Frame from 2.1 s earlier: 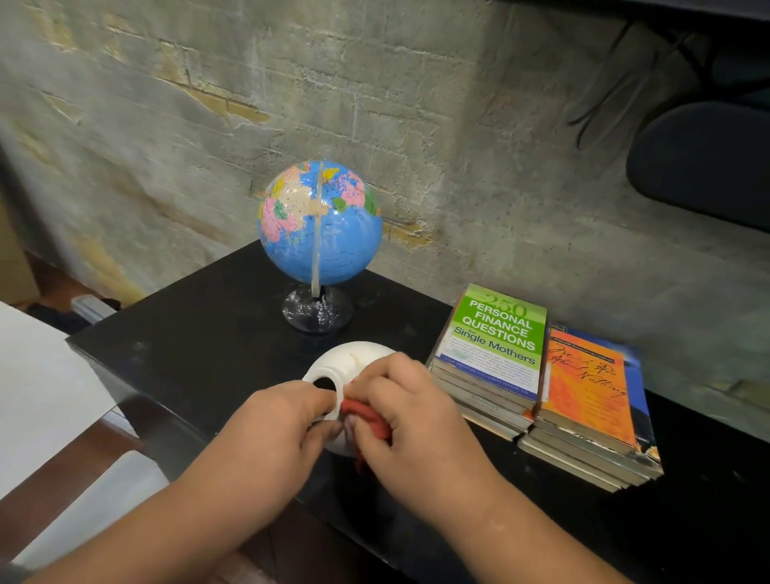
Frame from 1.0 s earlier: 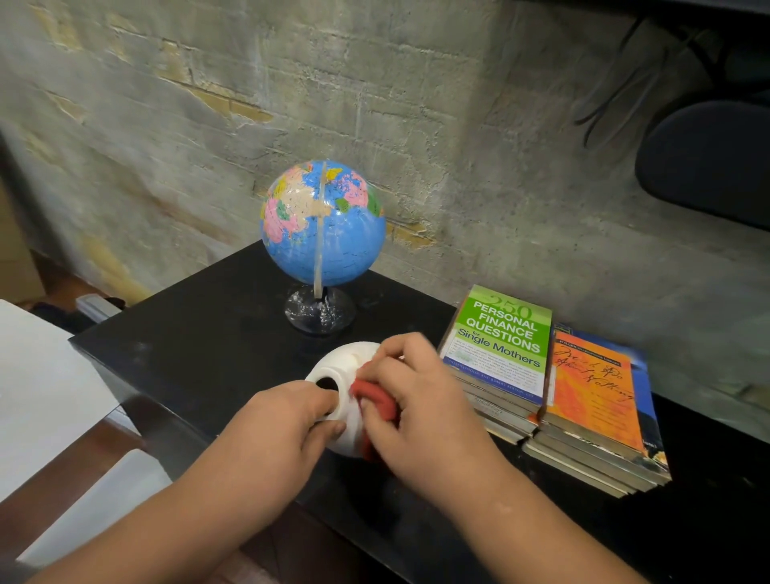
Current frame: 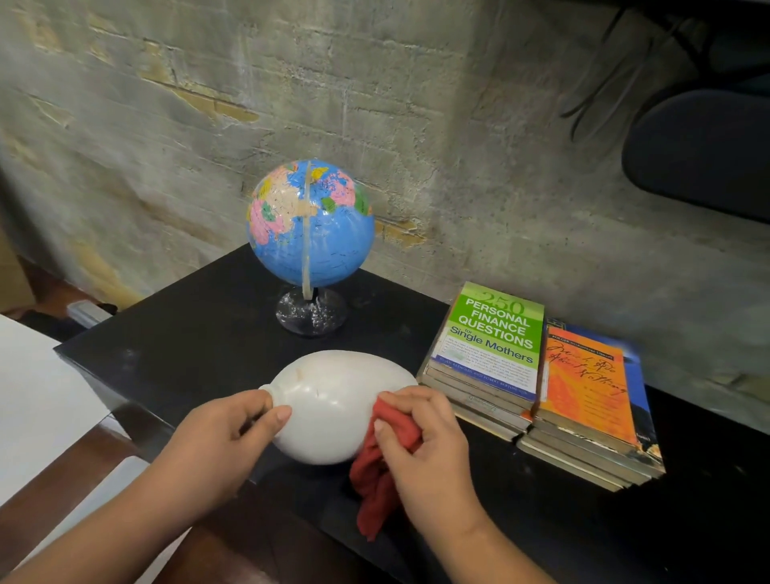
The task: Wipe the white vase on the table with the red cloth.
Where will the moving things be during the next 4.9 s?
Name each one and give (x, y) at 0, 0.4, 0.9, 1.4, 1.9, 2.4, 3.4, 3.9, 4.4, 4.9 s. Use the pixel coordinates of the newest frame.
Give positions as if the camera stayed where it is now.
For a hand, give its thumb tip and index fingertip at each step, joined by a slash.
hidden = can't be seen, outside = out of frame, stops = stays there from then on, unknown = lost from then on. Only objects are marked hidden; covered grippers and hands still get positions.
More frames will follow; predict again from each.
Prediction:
white ceramic vase: (338, 406) (335, 408) (338, 407) (335, 404) (335, 402) (361, 406) (372, 393) (369, 391) (371, 391) (362, 398)
red cloth: (380, 464) (395, 461) (403, 457) (393, 454) (386, 462) (420, 463) (406, 418) (392, 387) (403, 426) (411, 451)
left hand: (285, 405)/(257, 438) (269, 412)/(250, 442) (272, 413)/(249, 436) (276, 403)/(253, 424) (280, 414)/(258, 422) (318, 422)/(303, 431) (359, 405)/(330, 415) (361, 407)/(340, 416) (361, 402)/(329, 414) (312, 401)/(292, 416)
right hand: (379, 423)/(375, 402) (401, 415)/(400, 396) (411, 415)/(409, 391) (391, 420)/(385, 387) (393, 418)/(383, 392) (416, 418)/(408, 392) (390, 388)/(376, 371) (373, 393)/(367, 311) (384, 371)/(375, 340) (398, 435)/(396, 406)

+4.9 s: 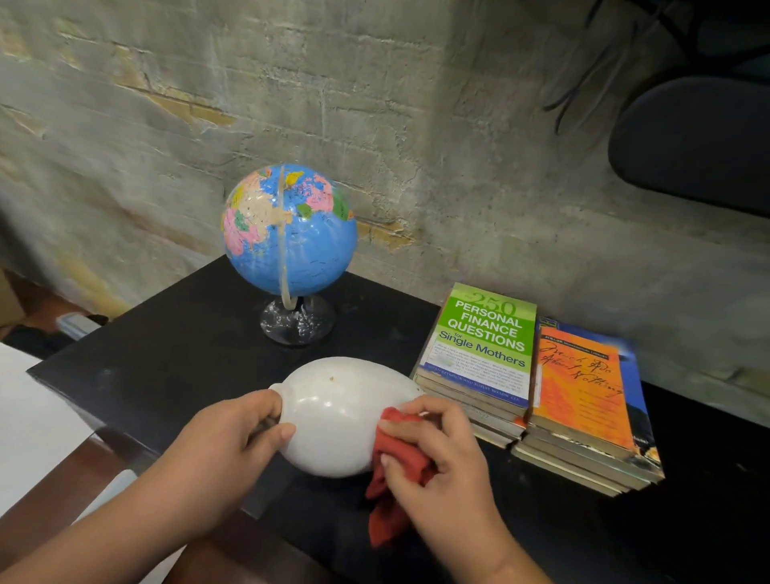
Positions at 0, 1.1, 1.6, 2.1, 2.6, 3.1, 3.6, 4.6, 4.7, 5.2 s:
white ceramic vase: (344, 415) (348, 426) (342, 425) (347, 425) (358, 421) (361, 420) (362, 417) (349, 424) (348, 427) (354, 431)
red cloth: (395, 472) (437, 473) (410, 462) (394, 461) (421, 459) (450, 466) (495, 469) (466, 470) (430, 462) (437, 476)
left hand: (291, 421)/(269, 439) (290, 436)/(275, 432) (291, 431)/(267, 447) (306, 454)/(279, 455) (328, 443)/(296, 450) (321, 443)/(295, 445) (310, 435)/(291, 439) (286, 442)/(271, 442) (288, 446)/(274, 443) (284, 457)/(266, 461)
right hand: (381, 455)/(378, 424) (427, 419)/(424, 398) (397, 418)/(394, 392) (374, 412)/(367, 386) (406, 393)/(391, 374) (437, 372)/(436, 355) (482, 394)/(495, 421) (446, 416)/(445, 389) (409, 435)/(412, 400) (432, 422)/(428, 387)

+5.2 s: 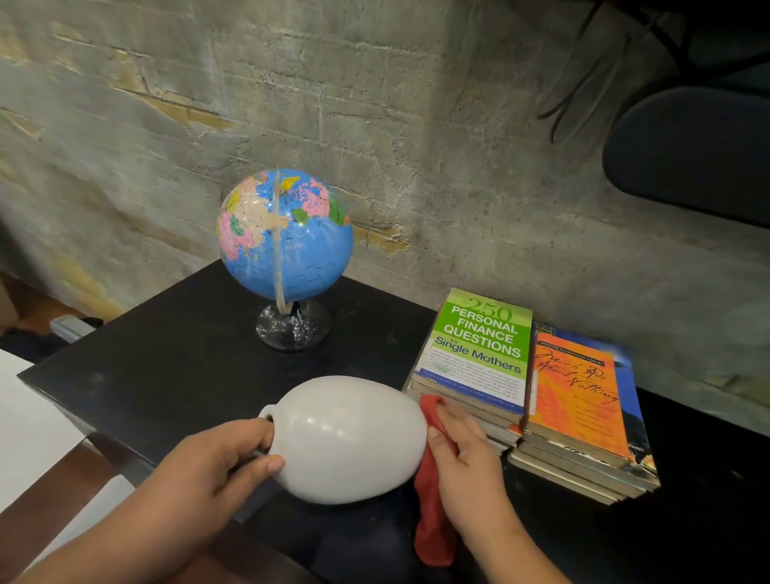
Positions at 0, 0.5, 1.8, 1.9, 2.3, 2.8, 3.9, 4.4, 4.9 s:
white ceramic vase: (348, 438) (343, 437) (352, 428) (349, 423) (354, 412) (360, 414) (350, 424) (349, 430) (347, 434)
red cloth: (432, 484) (419, 487) (359, 371) (346, 403) (344, 429) (379, 461) (407, 470) (419, 495) (419, 503)
left hand: (276, 465)/(258, 469) (280, 469)/(267, 455) (331, 443)/(302, 439) (328, 440)/(297, 439) (312, 432)/(294, 436) (304, 426)/(299, 429) (298, 419)/(301, 432) (290, 417)/(282, 443) (286, 442)/(278, 460)
right hand: (427, 429)/(423, 394) (416, 422)/(408, 395) (369, 398)/(346, 367) (356, 431)/(331, 404) (359, 454)/(331, 433) (380, 474)/(364, 470) (396, 431)/(387, 397) (411, 447)/(410, 421) (418, 450)/(420, 419)

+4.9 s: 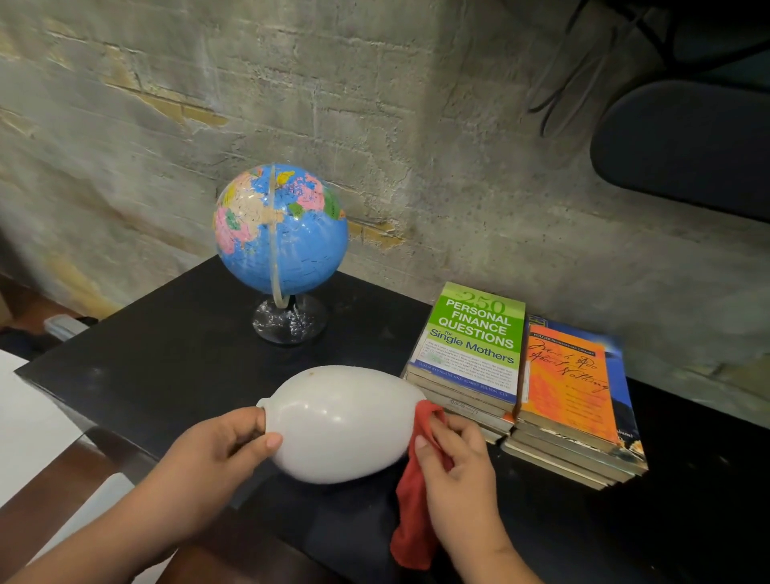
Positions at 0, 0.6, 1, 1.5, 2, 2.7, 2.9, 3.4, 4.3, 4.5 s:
white ceramic vase: (344, 423) (344, 434) (345, 432) (347, 431) (343, 425) (361, 425) (355, 425) (354, 424) (355, 431) (361, 440)
red cloth: (415, 489) (424, 479) (423, 473) (414, 476) (366, 427) (415, 456) (376, 444) (377, 451) (411, 489) (435, 499)
left hand: (284, 430)/(276, 449) (274, 463)/(271, 461) (273, 460)/(275, 451) (285, 460)/(270, 460) (308, 451)/(287, 443) (319, 446)/(303, 444) (325, 442)/(303, 449) (324, 442)/(301, 449) (318, 428)/(285, 446) (297, 456)/(282, 454)
right hand: (413, 438)/(416, 408) (424, 418)/(419, 389) (422, 409)/(417, 381) (411, 409)/(405, 381) (364, 421)/(342, 390) (405, 386)/(389, 367) (371, 416)/(350, 389) (374, 410)/(357, 378) (417, 438)/(416, 418) (441, 434)/(442, 409)

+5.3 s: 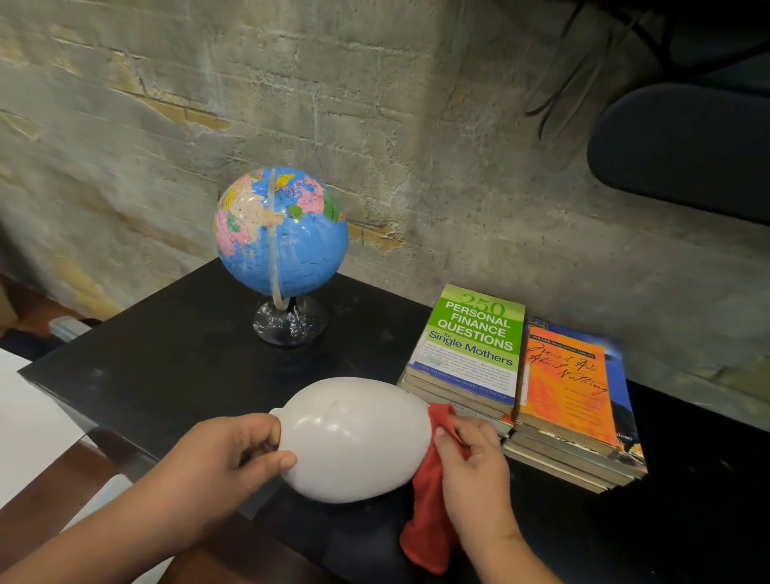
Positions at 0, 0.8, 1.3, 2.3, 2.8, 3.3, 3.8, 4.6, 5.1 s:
white ceramic vase: (355, 438) (357, 432) (364, 416) (355, 433) (356, 433) (355, 436) (347, 441) (352, 437) (369, 425)
red cloth: (430, 494) (413, 482) (349, 428) (396, 482) (398, 494) (431, 494) (426, 491) (383, 472) (350, 437)
left hand: (289, 462)/(278, 460) (318, 448)/(307, 449) (340, 432)/(303, 446) (312, 461)/(284, 458) (309, 437)/(278, 461) (280, 456)/(274, 434) (277, 463)/(262, 455) (316, 444)/(274, 463) (331, 449)/(303, 455)
right hand: (433, 429)/(430, 412) (411, 417)/(405, 395) (351, 451)/(334, 419) (395, 417)/(384, 394) (399, 433)/(393, 415) (440, 428)/(437, 407) (425, 423)/(415, 402) (380, 429)/(369, 400) (349, 467)/(335, 427)

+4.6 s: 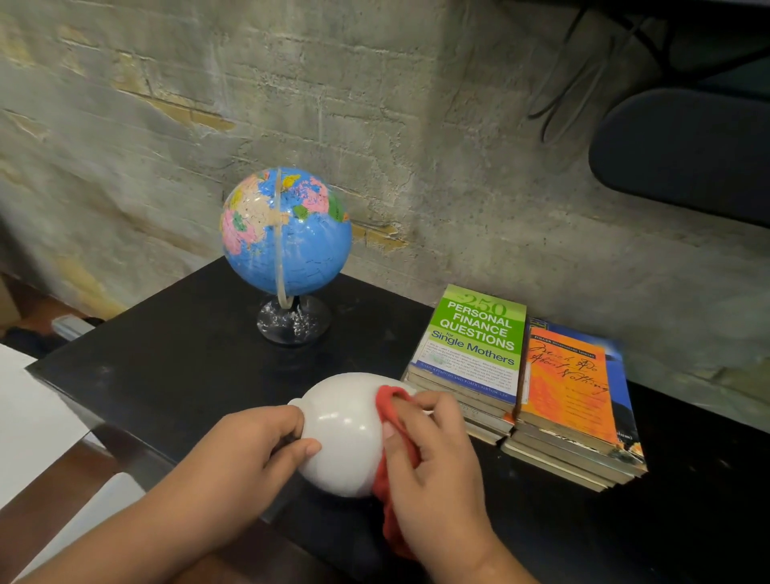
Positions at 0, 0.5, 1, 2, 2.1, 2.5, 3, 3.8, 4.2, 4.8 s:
white ceramic vase: (356, 434) (373, 421) (357, 432) (355, 436) (356, 435) (360, 434) (364, 435) (362, 432) (368, 433) (366, 424)
red cloth: (387, 467) (355, 432) (361, 404) (381, 452) (396, 469) (394, 478) (418, 497) (426, 478) (440, 482) (429, 487)
left hand: (321, 440)/(280, 458) (336, 443)/(309, 450) (343, 447)/(311, 454) (320, 450)/(295, 457) (318, 452)/(297, 460) (309, 420)/(285, 457) (299, 434)/(287, 450) (321, 438)/(296, 463) (322, 427)/(316, 427) (313, 438)/(297, 437)
right hand: (384, 425)/(373, 397) (354, 462)/(340, 423) (353, 409)/(337, 378) (380, 428)/(366, 393) (394, 418)/(377, 391) (391, 440)/(384, 407) (419, 448)/(417, 429) (418, 412)/(410, 389) (445, 418)/(439, 401) (436, 425)/(433, 399)

